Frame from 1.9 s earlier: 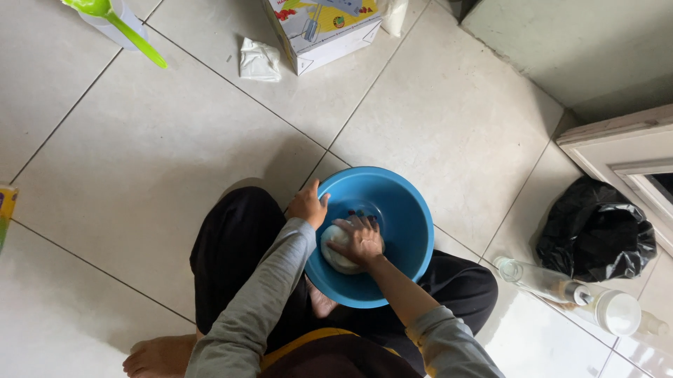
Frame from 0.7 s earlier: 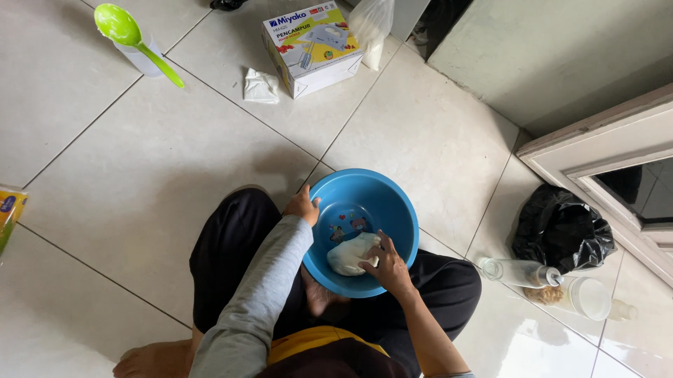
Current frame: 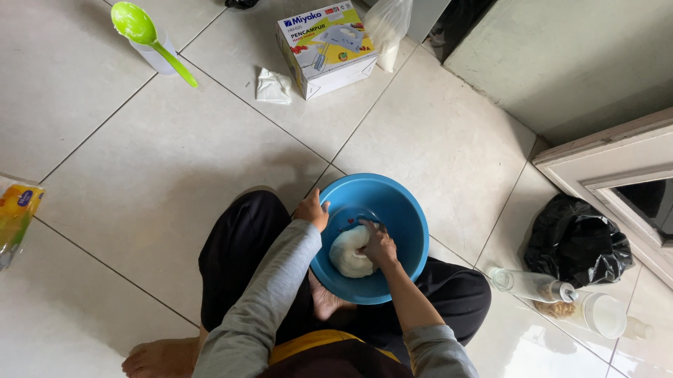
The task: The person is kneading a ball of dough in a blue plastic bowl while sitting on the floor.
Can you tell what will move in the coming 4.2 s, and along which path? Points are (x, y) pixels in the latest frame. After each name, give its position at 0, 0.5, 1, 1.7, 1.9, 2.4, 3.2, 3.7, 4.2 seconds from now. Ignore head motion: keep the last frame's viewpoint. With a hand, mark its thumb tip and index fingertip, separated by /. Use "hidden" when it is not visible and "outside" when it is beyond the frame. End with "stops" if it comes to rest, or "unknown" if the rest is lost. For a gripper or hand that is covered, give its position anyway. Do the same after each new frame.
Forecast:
white dough ball: (354, 251) (353, 259) (365, 256) (361, 226) (359, 235) (357, 233) (353, 236) (353, 241) (338, 257)
left hand: (328, 201)/(316, 191) (323, 208)/(312, 196) (322, 208)/(311, 195) (334, 190)/(316, 169) (371, 169)/(357, 156) (358, 171)/(343, 183) (362, 175)/(344, 183) stops
right hand: (355, 252)/(359, 220) (352, 258)/(363, 237) (378, 255)/(385, 235) (355, 232)/(364, 217) (345, 227)/(349, 230) (339, 214)/(349, 215) (347, 275)/(338, 262) (381, 215)/(379, 222) (331, 226)/(337, 222)

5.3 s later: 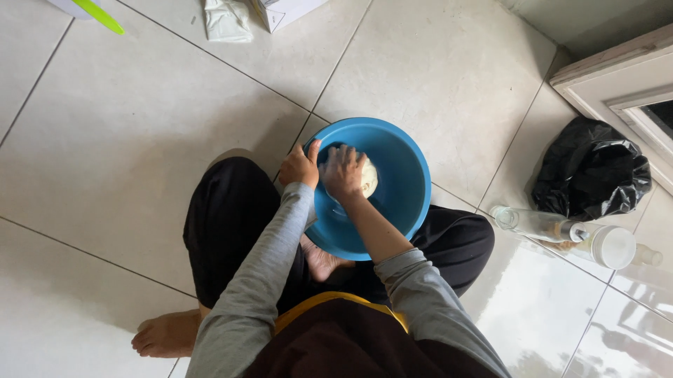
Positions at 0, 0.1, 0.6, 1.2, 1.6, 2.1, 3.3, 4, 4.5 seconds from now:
white dough ball: (354, 176) (353, 179) (374, 210) (363, 183) (358, 197) (352, 224) (350, 193) (351, 217) (342, 196)
left hand: (318, 141)/(304, 152) (313, 143)/(302, 154) (327, 134)/(317, 126) (346, 132)/(331, 124) (335, 141)/(318, 134) (331, 137)/(311, 123) (336, 143)/(320, 143) (339, 136)/(328, 125) (324, 136)/(311, 130)
right hand: (327, 164)/(334, 157) (319, 171)/(324, 168) (376, 214)/(388, 200) (351, 156)/(367, 153) (327, 198)/(330, 191) (355, 230)/(357, 216) (329, 187)/(337, 166) (349, 244)/(343, 218) (332, 193)/(330, 170)

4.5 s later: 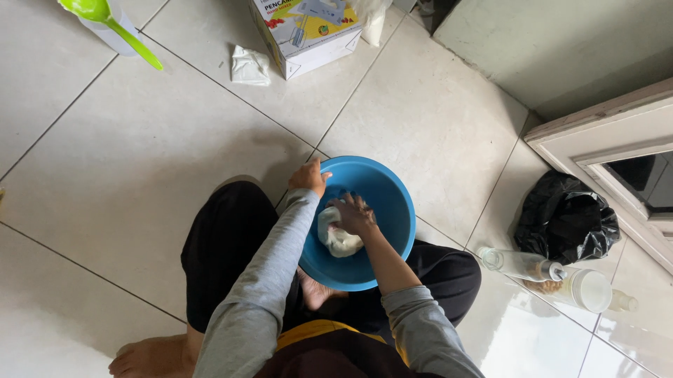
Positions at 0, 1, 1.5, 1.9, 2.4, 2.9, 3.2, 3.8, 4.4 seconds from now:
white dough ball: (341, 230) (349, 223) (344, 222) (332, 232) (341, 253) (343, 252) (338, 242) (338, 225) (347, 253)
left hand: (328, 173)/(316, 167) (318, 177)/(306, 165) (317, 178)/(306, 167) (315, 179)/(305, 168) (314, 182)/(304, 169) (314, 182)/(301, 170) (313, 181)/(300, 169) (308, 187)/(300, 170) (312, 184)/(306, 168)
right hand: (331, 227)/(331, 205) (376, 206)/(373, 213) (341, 186)/(353, 197) (304, 222)/(315, 212) (342, 267)/(351, 254) (323, 260)/(336, 236) (317, 250)/(325, 230) (322, 207)/(329, 206) (335, 248)/(343, 237)

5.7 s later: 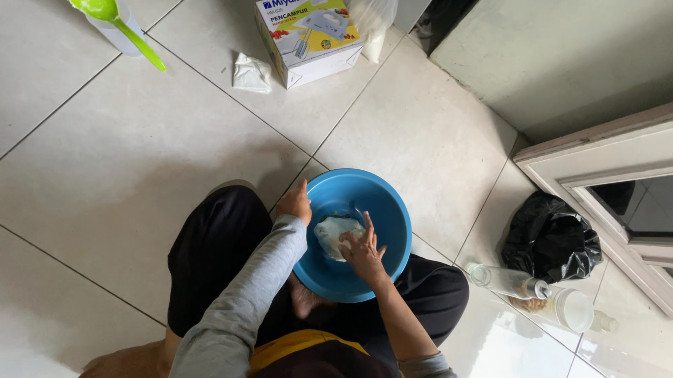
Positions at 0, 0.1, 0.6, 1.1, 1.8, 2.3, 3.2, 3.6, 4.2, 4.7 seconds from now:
white dough ball: (339, 237) (339, 236) (330, 232) (333, 231) (352, 260) (361, 239) (333, 232) (337, 225) (343, 231) (340, 233)
left hand: (306, 199)/(303, 188) (306, 198)/(302, 189) (305, 196)/(300, 190) (306, 196)/(301, 190) (311, 197)/(302, 182) (309, 197)/(300, 183) (360, 163)/(342, 171) (359, 164)/(341, 171) (332, 183)/(329, 177) (327, 183)/(324, 176)
right hand: (342, 245)/(344, 242) (348, 245)/(345, 233) (307, 226)/(317, 213) (310, 215)/(323, 207) (342, 261)/(348, 251) (389, 244)/(398, 236) (314, 234)/(327, 229) (317, 219)/(329, 215) (324, 242)/(332, 225) (361, 238)/(356, 227)

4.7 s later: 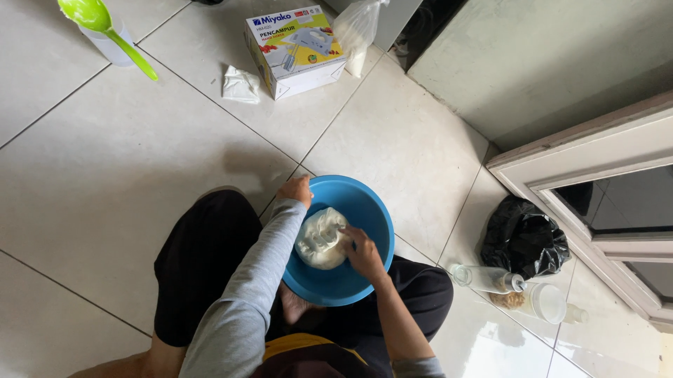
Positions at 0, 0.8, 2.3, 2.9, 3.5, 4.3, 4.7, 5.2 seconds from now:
white dough ball: (323, 238) (322, 247) (322, 265) (315, 251) (315, 232) (332, 270) (361, 249) (326, 246)
left hand: (309, 191)/(306, 186) (307, 189)/(303, 183) (305, 191)/(301, 186) (304, 190)/(298, 185) (304, 187)/(297, 182) (310, 191)/(303, 176) (308, 191)/(301, 175) (323, 195)/(305, 183)
right hand: (342, 242)/(337, 232) (307, 243)/(318, 252) (333, 271)/(328, 251) (301, 248)/(316, 229) (297, 208)/(321, 207) (342, 263)/(350, 255) (394, 253)/(394, 242) (312, 250)/(326, 255)

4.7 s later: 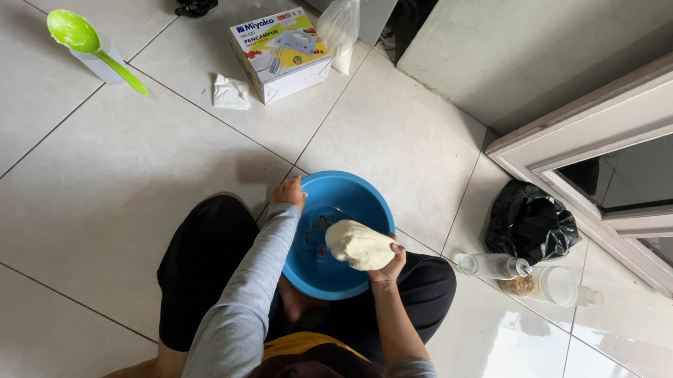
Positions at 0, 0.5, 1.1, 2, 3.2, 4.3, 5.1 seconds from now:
white dough ball: (360, 245) (326, 245) (319, 235) (323, 240) (318, 246) (346, 242) (308, 242)
left hand: (303, 193)/(295, 178) (318, 195)/(300, 185) (318, 183)/(310, 176) (297, 191)/(289, 181) (293, 192)/(285, 184) stops
right hand: (392, 245)/(392, 234) (312, 251)/(327, 254) (300, 231)/(317, 230) (317, 268)/(321, 246) (294, 251)/(310, 235) (383, 244)/(376, 225) (298, 240)/(315, 247)

